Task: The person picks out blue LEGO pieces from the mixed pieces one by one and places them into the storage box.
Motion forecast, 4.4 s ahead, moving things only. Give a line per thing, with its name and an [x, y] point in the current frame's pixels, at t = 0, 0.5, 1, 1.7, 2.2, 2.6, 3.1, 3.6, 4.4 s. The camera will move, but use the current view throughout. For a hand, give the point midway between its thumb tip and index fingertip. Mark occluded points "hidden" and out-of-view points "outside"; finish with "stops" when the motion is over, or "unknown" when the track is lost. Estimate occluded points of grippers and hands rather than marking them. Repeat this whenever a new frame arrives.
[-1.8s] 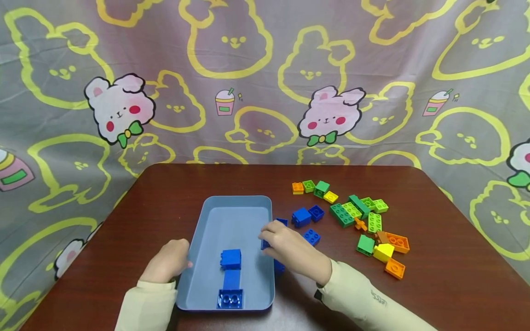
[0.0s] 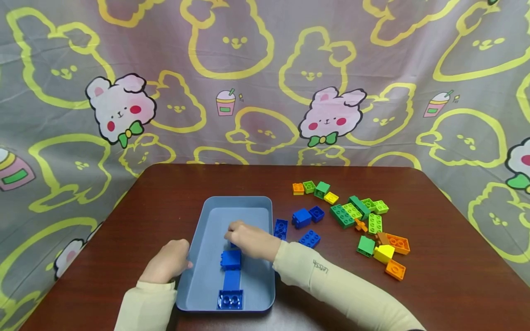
right hand: [227, 244] [226, 247] [226, 248] [240, 240] [258, 230] [278, 228] [296, 235] [300, 245] [300, 242]

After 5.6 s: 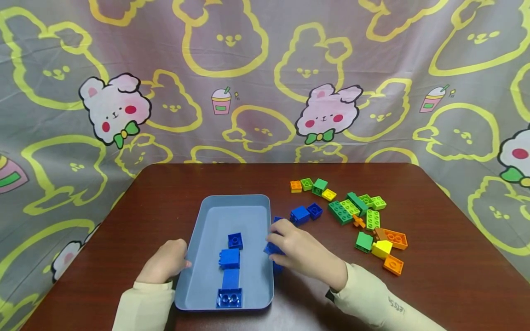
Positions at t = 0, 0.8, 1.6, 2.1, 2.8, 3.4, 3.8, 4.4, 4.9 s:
flat blue six-stud brick: [273, 248] [257, 279] [252, 291] [252, 292] [255, 289] stops
right hand: [268, 252] [250, 289] [248, 301] [247, 301] [255, 275] [277, 248] stops

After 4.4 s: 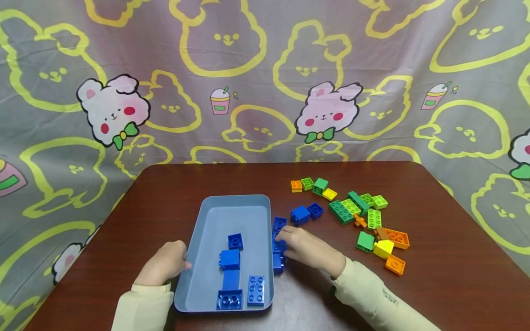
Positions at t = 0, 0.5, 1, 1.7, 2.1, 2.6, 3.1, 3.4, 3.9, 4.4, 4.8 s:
tall blue square brick: [279, 246] [279, 244] [280, 241] [274, 236] [263, 236] [253, 251] [251, 265] [251, 268] stops
right hand: [279, 250] [280, 248] [281, 243] [270, 240] [261, 240] [250, 255] [246, 265] [246, 268] stops

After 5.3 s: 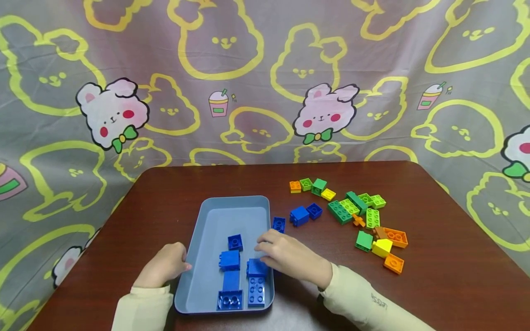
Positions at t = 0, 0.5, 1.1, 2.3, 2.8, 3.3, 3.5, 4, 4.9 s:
small glossy blue brick: [277, 264] [277, 264] [277, 264] [279, 262] [284, 247] [277, 236] [273, 237] [262, 243] [258, 248]
right hand: [257, 258] [269, 253] [275, 259] [277, 266] [282, 253] [274, 240] [270, 240] [259, 248] [254, 252]

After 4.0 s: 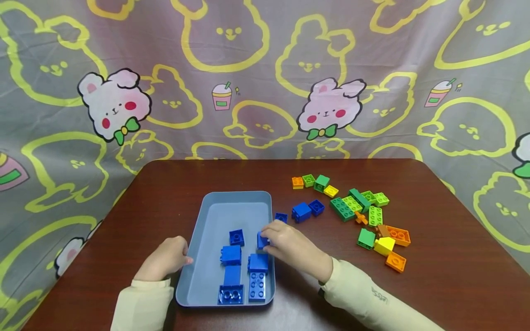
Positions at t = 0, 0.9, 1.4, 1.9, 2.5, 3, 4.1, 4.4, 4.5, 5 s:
right hand: [261, 244] [255, 248] [254, 249] [254, 251] [257, 253] [260, 244] [275, 232] stops

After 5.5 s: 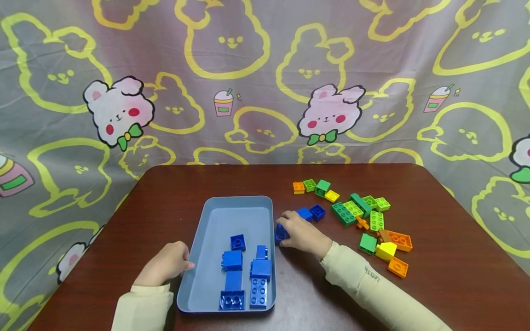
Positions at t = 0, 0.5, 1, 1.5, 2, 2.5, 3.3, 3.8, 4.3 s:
long dark blue brick: [282, 232] [283, 225] [280, 215] [272, 212] [260, 212] [249, 212] [240, 216] [235, 217] [231, 223]
right hand: [278, 234] [279, 227] [276, 218] [269, 215] [257, 216] [246, 217] [237, 221] [232, 221] [227, 226]

